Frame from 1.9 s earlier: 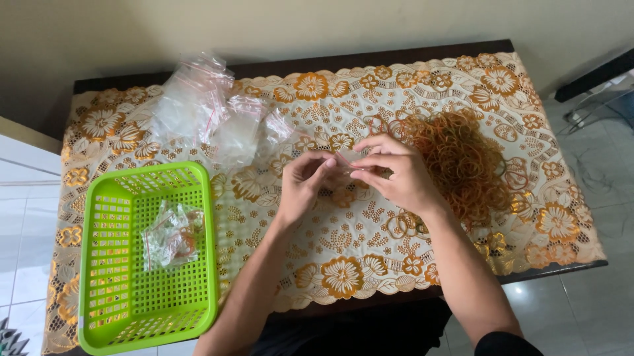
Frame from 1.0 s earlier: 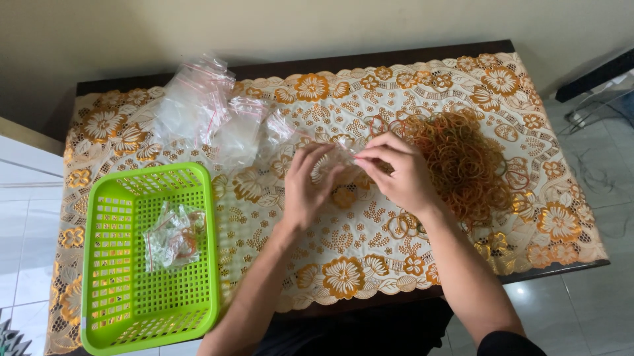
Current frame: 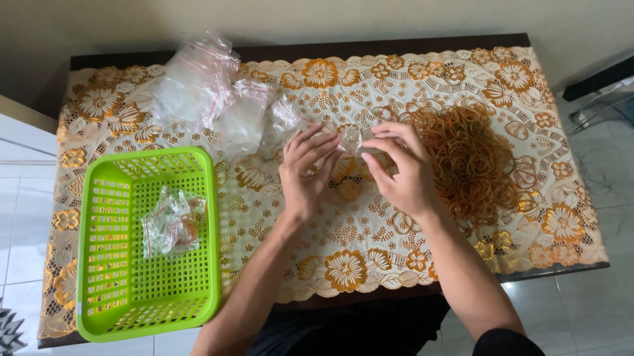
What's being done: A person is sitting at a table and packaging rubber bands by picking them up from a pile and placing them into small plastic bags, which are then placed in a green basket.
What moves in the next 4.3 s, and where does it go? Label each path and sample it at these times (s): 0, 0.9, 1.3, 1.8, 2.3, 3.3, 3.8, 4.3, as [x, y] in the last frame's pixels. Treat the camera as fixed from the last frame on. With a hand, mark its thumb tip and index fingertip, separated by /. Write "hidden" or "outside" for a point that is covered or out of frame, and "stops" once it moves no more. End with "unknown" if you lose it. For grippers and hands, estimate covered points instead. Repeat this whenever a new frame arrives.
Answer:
small clear zip bag: [348, 142] [362, 155] [363, 154] [363, 151] stops
thin rubber band: hidden hidden hidden hidden hidden [460, 135] [474, 118] [470, 121]
left hand: [340, 153]/[340, 144] [351, 161]/[355, 152] [352, 162]/[355, 151] [357, 173]/[355, 140] [355, 166]/[353, 144] [351, 161]/[353, 150] stops
right hand: [366, 155]/[363, 141] [361, 166]/[363, 141] [361, 164]/[365, 137] [368, 158]/[369, 134] [363, 167]/[366, 137] [445, 138]/[458, 127] [483, 115]/[481, 100] [473, 116]/[469, 114]

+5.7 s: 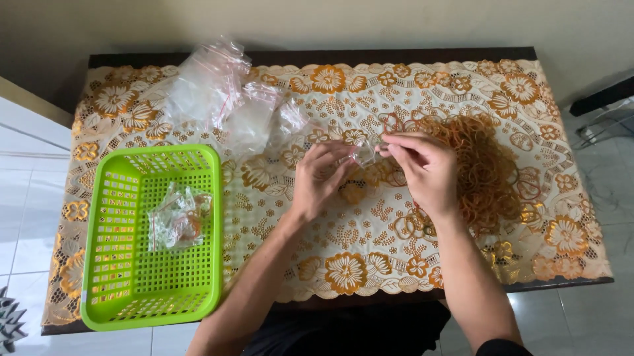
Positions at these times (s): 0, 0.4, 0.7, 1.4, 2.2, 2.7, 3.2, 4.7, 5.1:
small clear zip bag: [364, 152] [351, 161] [350, 161] [345, 151] [346, 151] [342, 150] [345, 150] [352, 148] [337, 142]
left hand: [352, 165]/[352, 157] [354, 168]/[357, 160] [352, 166]/[357, 157] [346, 158]/[348, 141] [342, 151]/[334, 126] [337, 143]/[333, 142] [316, 135]/[325, 144] [346, 158]/[339, 139] [336, 150]/[335, 135]
right hand: [391, 147]/[383, 139] [370, 156]/[369, 152] [363, 158]/[359, 158] [358, 155]/[362, 146] [357, 158]/[351, 159] [360, 160]/[357, 153] [379, 153]/[372, 141] [407, 149]/[390, 137] [415, 131]/[413, 121]

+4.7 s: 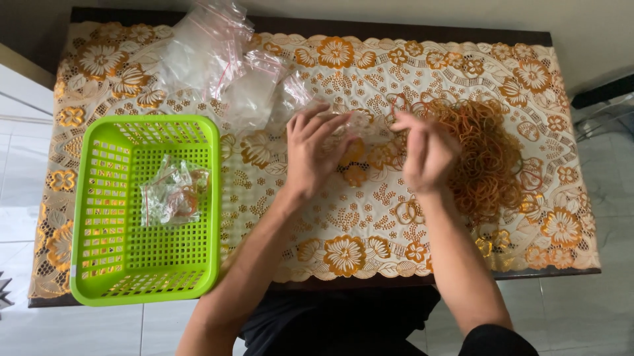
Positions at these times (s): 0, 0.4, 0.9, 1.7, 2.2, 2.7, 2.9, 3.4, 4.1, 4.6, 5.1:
small clear zip bag: [361, 127] [344, 119] [342, 120] [344, 120] [344, 119] [344, 120] [345, 121] [350, 121] [359, 136] [362, 129] [363, 128]
thin rubber band: hidden hidden [431, 115] [448, 100] [446, 98] [430, 106] [420, 108] [398, 118] hidden hidden hidden
left hand: [353, 136]/[347, 115] [343, 128]/[343, 111] [341, 127]/[342, 114] [341, 126]/[343, 117] [340, 126]/[343, 117] [340, 126]/[341, 122] [340, 128]/[341, 123] [344, 132]/[343, 121] [361, 144]/[364, 128] [367, 151]/[369, 120] [353, 134]/[358, 121]
right hand: [418, 130]/[401, 116] [425, 111]/[425, 101] [431, 113]/[433, 114] [450, 95]/[452, 92] [456, 96]/[454, 92] [439, 101]/[438, 98] [428, 106]/[428, 102] [408, 115]/[406, 112] [372, 139]/[366, 136] [372, 138]/[370, 139] [377, 135]/[372, 136]

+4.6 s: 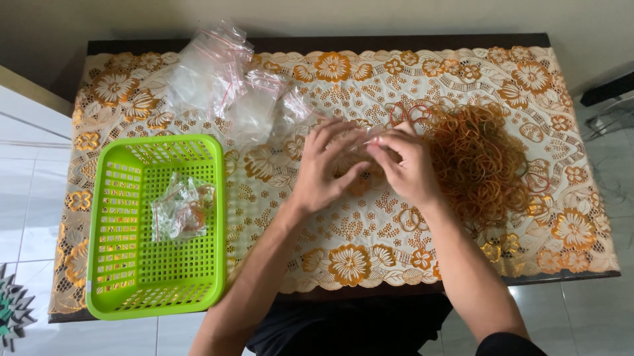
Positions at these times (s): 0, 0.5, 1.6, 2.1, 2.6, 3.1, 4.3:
small clear zip bag: [359, 141] [360, 140] [360, 140] [361, 136] [360, 135] [358, 134] [346, 131]
left hand: [364, 163]/[364, 133] [350, 147]/[354, 133] [358, 161]/[349, 132] [354, 146]/[350, 131] [338, 131]/[342, 133] [335, 137]/[332, 123] [343, 140]/[344, 139]
right hand: [369, 150]/[368, 150] [374, 146]/[369, 147] [384, 141]/[371, 141] [381, 142]/[371, 131] [385, 136]/[383, 120] [401, 134]/[377, 127] [421, 128]/[419, 123]

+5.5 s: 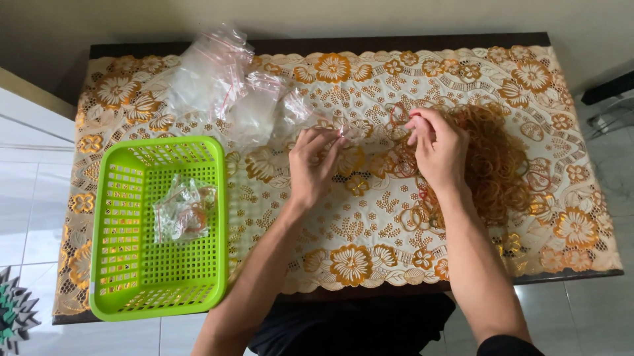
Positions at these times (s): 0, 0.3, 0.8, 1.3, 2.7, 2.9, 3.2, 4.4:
small clear zip bag: [346, 133] [348, 133] [360, 139] [360, 150] [361, 135] [362, 137] [361, 140] [357, 147]
red rubber band: [413, 117] [406, 119] [387, 131] hidden hidden hidden hidden hidden
left hand: [342, 141]/[342, 137] [343, 141]/[343, 137] [351, 147]/[350, 141] [359, 159]/[361, 147] [342, 142]/[339, 122] [341, 142]/[343, 132] [341, 139]/[344, 135] [361, 158]/[358, 142]
right hand: [418, 117]/[409, 117] [410, 121]/[407, 116] [391, 134]/[386, 129] [373, 153]/[365, 151] [379, 144]/[375, 143] [378, 142]/[370, 138] [375, 148]/[368, 147] [374, 144]/[372, 137]

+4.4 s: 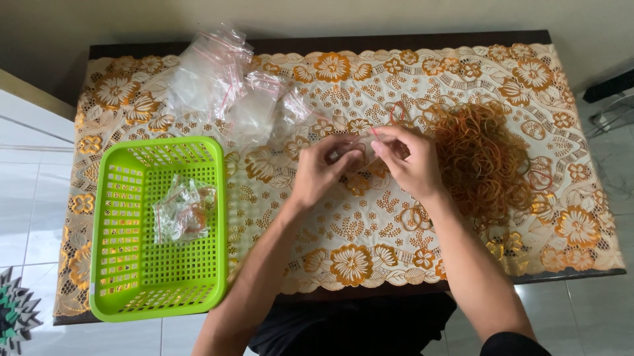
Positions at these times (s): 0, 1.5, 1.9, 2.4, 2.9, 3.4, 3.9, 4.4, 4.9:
small clear zip bag: [357, 146] [359, 156] [358, 157] [356, 160] [358, 160] [357, 162] [359, 161] [359, 163] [348, 166]
left hand: [360, 157]/[357, 141] [357, 150]/[360, 145] [357, 151]/[361, 146] [352, 149]/[355, 149] [356, 153]/[359, 153] [359, 156]/[358, 153] [359, 156]/[359, 154] [360, 159]/[360, 159] [347, 158]/[348, 155]
right hand: [373, 143]/[372, 136] [366, 153]/[365, 150] [366, 152]/[363, 153] [364, 153]/[365, 154] [368, 156]/[367, 158] [364, 155]/[362, 154] [367, 154]/[365, 155] [368, 155]/[365, 162] [352, 153]/[345, 158]

